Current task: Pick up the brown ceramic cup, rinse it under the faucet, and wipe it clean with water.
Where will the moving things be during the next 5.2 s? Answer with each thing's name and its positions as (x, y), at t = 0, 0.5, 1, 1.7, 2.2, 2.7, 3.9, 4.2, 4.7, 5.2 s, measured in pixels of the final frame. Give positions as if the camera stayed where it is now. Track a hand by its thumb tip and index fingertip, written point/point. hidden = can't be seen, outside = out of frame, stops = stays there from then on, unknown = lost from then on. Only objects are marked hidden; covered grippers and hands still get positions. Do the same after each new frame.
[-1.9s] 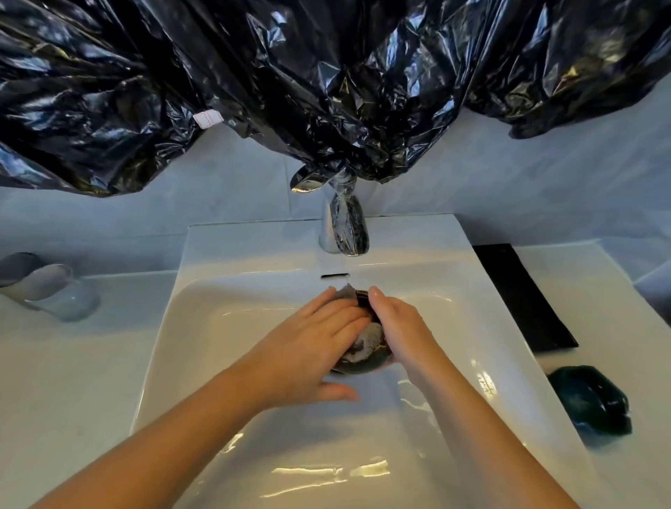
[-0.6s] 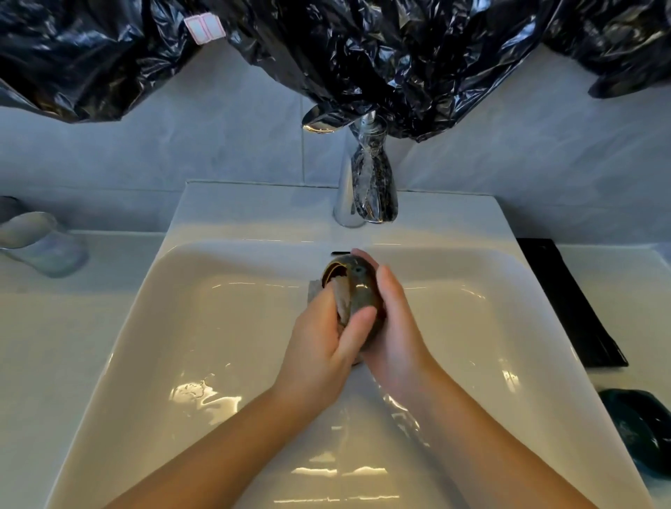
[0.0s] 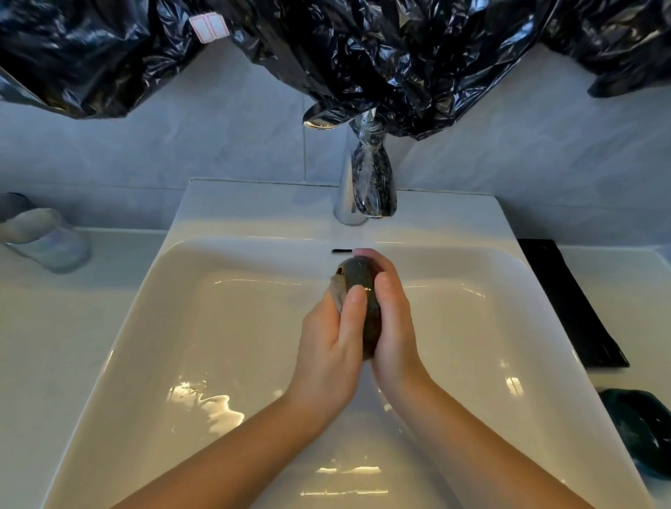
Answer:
brown ceramic cup with grey-green glaze: (360, 304) (355, 306) (352, 305) (357, 308) (356, 307) (354, 306) (369, 305) (379, 298) (364, 306) (369, 302)
grey cleaning cloth: (339, 291) (339, 292) (339, 293) (338, 292) (338, 291) hidden (356, 301) (354, 294) (354, 310) (346, 320)
left hand: (356, 289)/(376, 298) (330, 269)/(366, 291) (350, 284)/(352, 313) (331, 266)/(371, 291) (342, 279)/(358, 313) (330, 270)/(366, 297) (374, 293)/(353, 300) (360, 285)/(349, 265) (347, 302)/(359, 278) (364, 287)/(343, 326)
right hand: (377, 270)/(348, 259) (359, 293)/(346, 260) (364, 271)/(330, 272) (353, 290)/(345, 260) (363, 266)/(337, 263) (347, 285)/(336, 262) (383, 269)/(343, 275) (401, 265)/(351, 263) (392, 268)/(336, 272) (389, 272)/(361, 256)

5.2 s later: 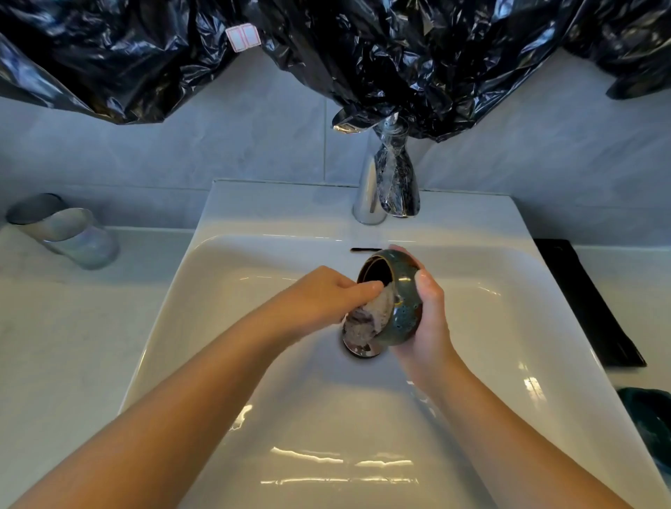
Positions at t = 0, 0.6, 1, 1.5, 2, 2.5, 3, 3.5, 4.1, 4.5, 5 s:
brown ceramic cup with grey-green glaze: (391, 298) (391, 299) (387, 297) (398, 294) (412, 285) (373, 288) (353, 271) (343, 323) (354, 305) (348, 302) (355, 332)
grey cleaning cloth: (369, 315) (384, 293) (375, 295) (380, 299) (334, 280) (337, 326) (315, 310) (312, 278) (310, 274) (301, 279) (314, 295)
left hand: (386, 283)/(367, 320) (359, 302)/(395, 296) (381, 298)/(367, 285) (382, 291)/(391, 262) (326, 263)/(340, 247) (356, 306)/(343, 289) (341, 287)/(321, 270) (327, 287)/(328, 259) (331, 280)/(329, 254) (317, 282)/(316, 258) (344, 303)/(344, 286)
right hand: (411, 269)/(382, 254) (421, 262)/(368, 266) (402, 264)/(368, 264) (412, 266)/(378, 251) (445, 253)/(395, 251) (400, 264)/(379, 250) (369, 288)/(376, 247) (360, 299)/(341, 285) (377, 287)/(352, 279) (379, 287)/(359, 280) (372, 290)/(343, 312)

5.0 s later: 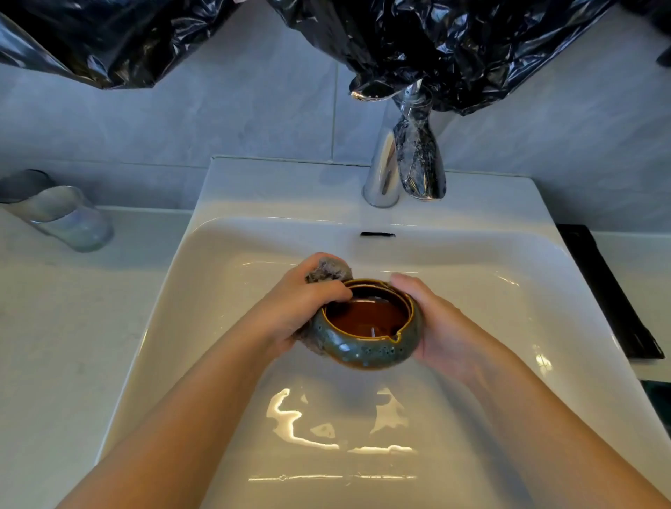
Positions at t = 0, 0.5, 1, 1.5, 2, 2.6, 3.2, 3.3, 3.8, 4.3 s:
brown ceramic cup with grey-green glaze: (366, 323) (365, 309) (367, 300) (363, 304) (362, 310) (359, 329) (367, 313) (369, 316) (394, 282) (391, 268)
grey cleaning cloth: (323, 283) (318, 281) (314, 281) (311, 285) (312, 295) (312, 309) (344, 276) (344, 269) (340, 281) (349, 308)
left hand: (355, 293)/(355, 274) (353, 279)/(346, 266) (344, 272)/(334, 258) (344, 272)/(332, 262) (345, 280)/(332, 271) (346, 294)/(342, 288) (341, 247)/(374, 238) (344, 239)/(369, 223) (350, 261)/(361, 238) (352, 264)/(363, 260)
right hand: (384, 279)/(352, 301) (378, 276)/(360, 299) (388, 277)/(369, 279) (387, 281)/(368, 287) (380, 285)/(361, 291) (374, 295)/(357, 306) (357, 333)/(354, 271) (371, 332)/(351, 274) (415, 279)/(351, 259) (375, 308)/(392, 234)

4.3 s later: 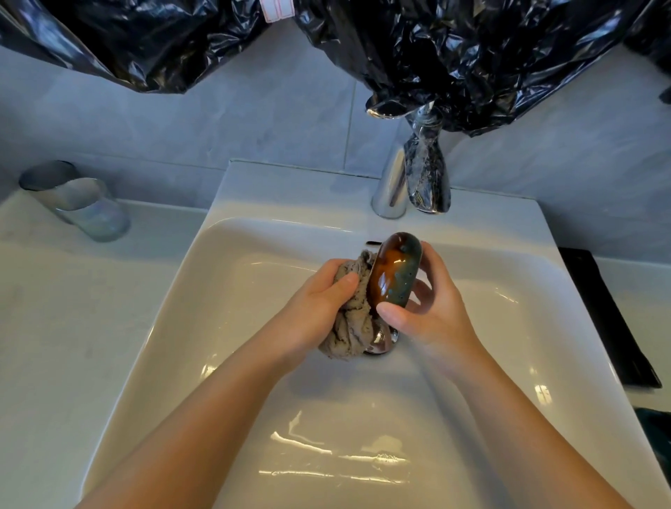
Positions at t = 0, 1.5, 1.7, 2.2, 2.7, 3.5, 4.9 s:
brown ceramic cup with grey-green glaze: (394, 276) (423, 275) (396, 285) (399, 284) (390, 289) (319, 312) (562, 333)
grey cleaning cloth: (351, 312) (361, 294) (346, 265) (361, 298) (348, 293) (129, 310) (124, 327)
left hand: (357, 270)/(368, 267) (344, 292)/(366, 288) (336, 267)/(348, 241) (352, 294)/(374, 277) (337, 290)/(362, 275) (139, 324)/(124, 313) (523, 316)/(525, 314)
right hand: (376, 313)/(398, 244) (465, 265)/(394, 254) (429, 280)/(370, 263) (395, 279)/(362, 272) (392, 283)/(353, 272) (340, 303)/(291, 286) (619, 320)/(600, 288)

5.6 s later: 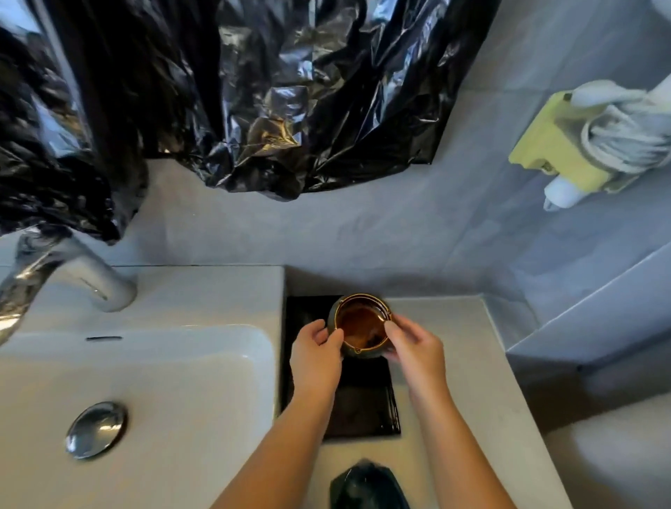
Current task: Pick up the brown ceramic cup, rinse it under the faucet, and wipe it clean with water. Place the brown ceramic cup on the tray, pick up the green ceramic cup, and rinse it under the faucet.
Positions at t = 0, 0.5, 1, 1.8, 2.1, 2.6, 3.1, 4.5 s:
green faceted ceramic cup: (368, 489) (368, 489) (368, 489) outside outside (141, 481) (40, 399) (39, 431)
chrome faucet lever: outside outside outside outside outside outside outside (3, 210)
left hand: (338, 329)/(321, 317) (334, 318)/(321, 311) (332, 322)/(311, 315) (343, 503)/(332, 467) (353, 488)/(346, 462) (113, 450)/(122, 432) outside (26, 440)/(43, 436)
right hand: (386, 325)/(390, 313) (375, 318)/(379, 310) (379, 328)/(389, 317) outside/(392, 473) (414, 505)/(404, 465) (171, 480)/(200, 417) (67, 397)/(97, 363) (94, 362)/(79, 377)

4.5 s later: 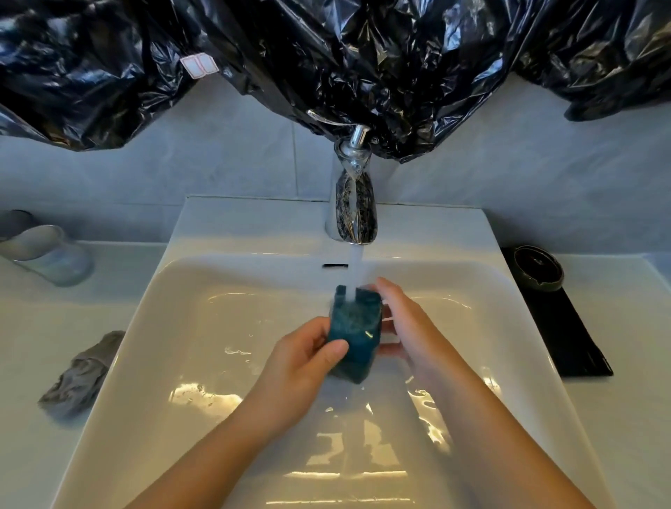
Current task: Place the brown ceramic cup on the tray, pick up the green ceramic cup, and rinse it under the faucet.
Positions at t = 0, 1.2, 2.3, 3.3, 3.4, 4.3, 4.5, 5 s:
green faceted ceramic cup: (354, 333) (347, 316) (352, 327) (349, 332) (347, 332) (356, 318) (348, 312) (341, 326)
left hand: (348, 339)/(356, 339) (343, 361)/(340, 352) (354, 377)/(343, 363) (316, 386)/(327, 370) (310, 393)/(323, 378) (348, 354)/(339, 345) (366, 353)/(363, 348) (357, 375)/(357, 350)
right hand: (372, 278)/(351, 294) (363, 298)/(359, 277) (357, 307)/(353, 291) (363, 306)/(352, 294) (364, 306)/(351, 295) (365, 302)/(359, 290) (361, 306)/(358, 289) (352, 310)/(353, 287)

